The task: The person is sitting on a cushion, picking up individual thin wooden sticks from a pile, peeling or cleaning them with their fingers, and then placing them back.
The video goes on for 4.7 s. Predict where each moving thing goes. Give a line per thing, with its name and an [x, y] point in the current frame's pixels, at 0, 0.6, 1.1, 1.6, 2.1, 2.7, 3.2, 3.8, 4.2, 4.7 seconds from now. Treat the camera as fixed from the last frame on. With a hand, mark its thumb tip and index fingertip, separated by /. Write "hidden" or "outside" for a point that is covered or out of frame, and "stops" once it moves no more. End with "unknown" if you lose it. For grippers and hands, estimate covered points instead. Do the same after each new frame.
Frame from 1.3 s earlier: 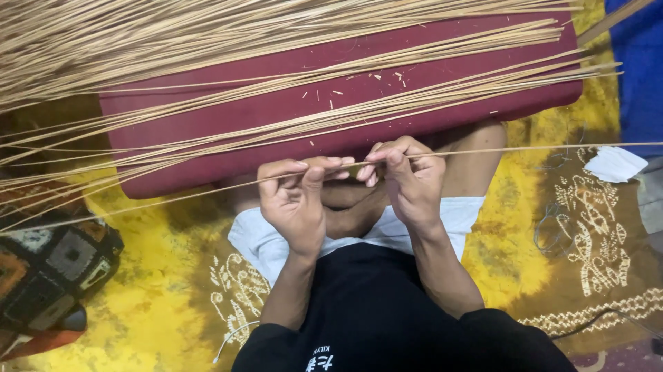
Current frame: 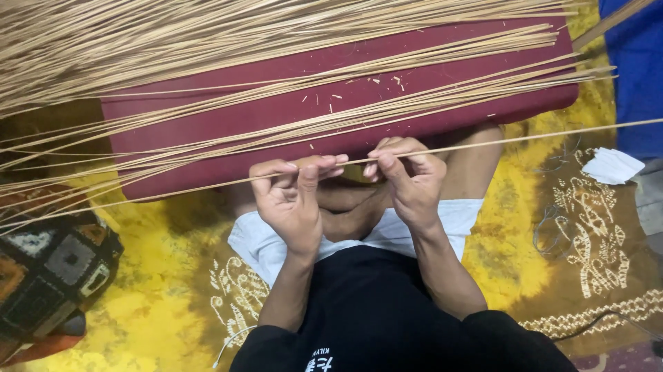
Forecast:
long thin wooden stick: [342, 164] [341, 165] [342, 169] [343, 172] [342, 169] [337, 169] [340, 172] [341, 182] stops
left hand: [313, 160]/[295, 167] [316, 159]/[290, 163] [317, 161]/[296, 169] [320, 165]/[298, 174] [311, 162]/[287, 169] [292, 164]/[271, 171] [309, 167]/[285, 174] [321, 179]/[295, 184] [315, 179]/[289, 187] [311, 186]/[289, 190]
right hand: [383, 155]/[372, 156] [377, 155]/[362, 161] [374, 162]/[364, 164] [374, 157]/[361, 166] [375, 157]/[362, 164] [380, 158]/[360, 163] [376, 169]/[360, 163] [372, 168]/[368, 175] [373, 176]/[362, 173] [364, 171]/[360, 177]

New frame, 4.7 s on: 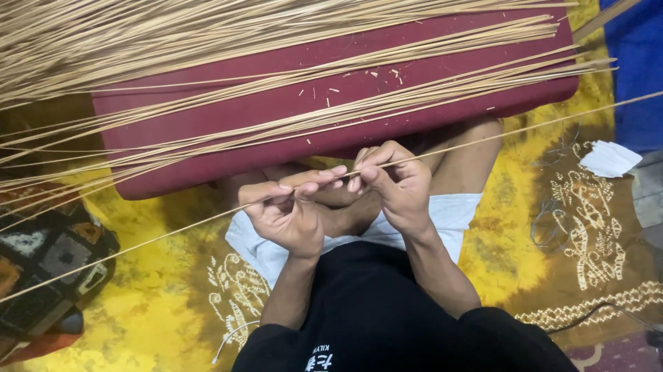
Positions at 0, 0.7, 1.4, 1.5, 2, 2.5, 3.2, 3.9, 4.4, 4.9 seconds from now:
long thin wooden stick: [338, 178] [334, 174] [334, 159] [333, 156] [331, 154] [326, 163] [330, 160] [318, 163] [299, 157] [276, 167]
left hand: [309, 182]/[287, 187] [290, 180]/[270, 185] [311, 155]/[281, 157] [297, 154]/[268, 155] [300, 154]/[276, 158] [282, 164]/[269, 169] [290, 155]/[281, 164] [295, 157]/[281, 154] [287, 153]/[274, 156] [310, 153]/[293, 158]
right hand: [363, 166]/[359, 173] [354, 176]/[339, 178] [371, 146]/[361, 140] [380, 141]/[365, 137] [390, 134]/[373, 132] [374, 168]/[366, 154] [373, 155]/[363, 154] [384, 147]/[370, 150] [421, 126]/[402, 123] [395, 138]/[382, 142]

